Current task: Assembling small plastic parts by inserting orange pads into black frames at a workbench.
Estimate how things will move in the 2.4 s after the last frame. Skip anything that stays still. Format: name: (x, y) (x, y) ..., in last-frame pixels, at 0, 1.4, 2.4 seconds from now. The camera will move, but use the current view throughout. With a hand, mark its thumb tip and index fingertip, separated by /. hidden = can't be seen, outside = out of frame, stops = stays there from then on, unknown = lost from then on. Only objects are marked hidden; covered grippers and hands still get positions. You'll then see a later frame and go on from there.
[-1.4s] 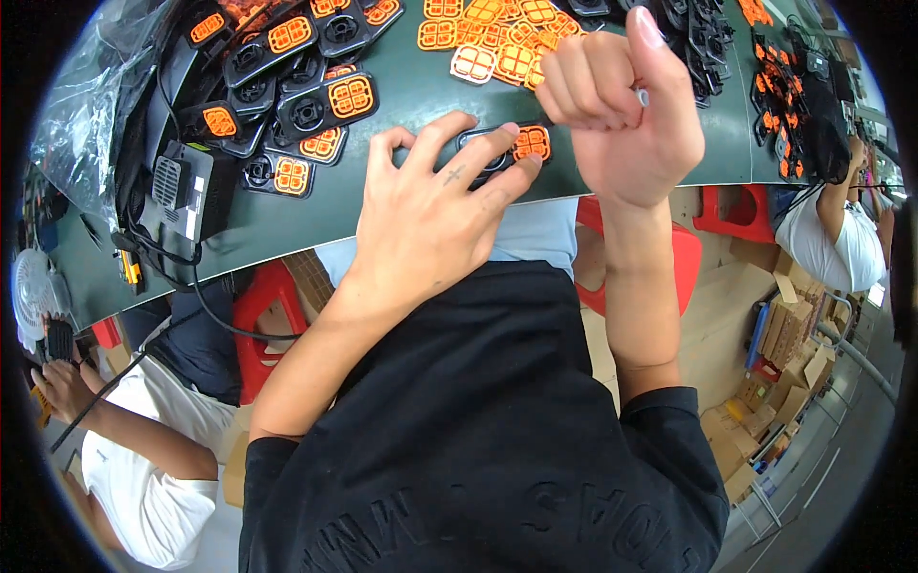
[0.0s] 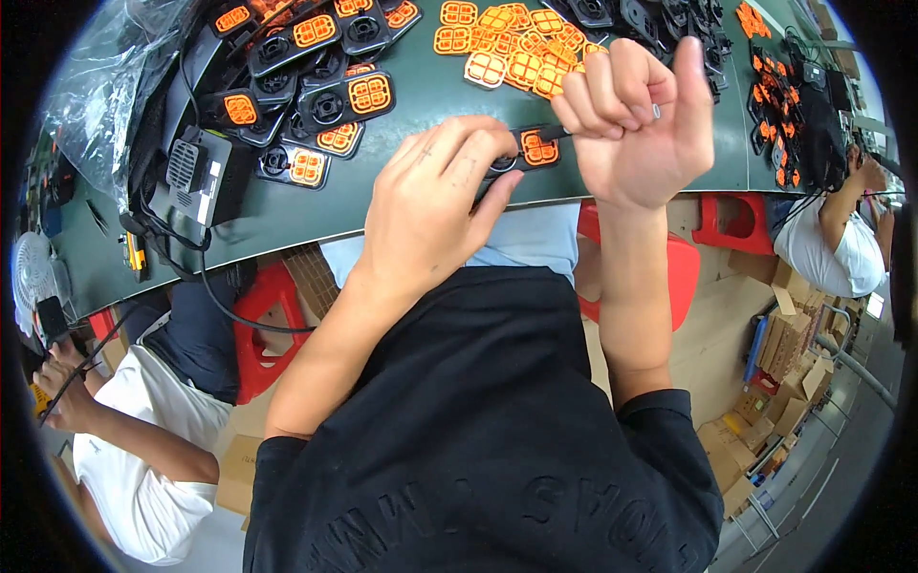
right hand: (695, 41)/(646, 108) (712, 41)/(675, 89) (674, 58)/(645, 159)

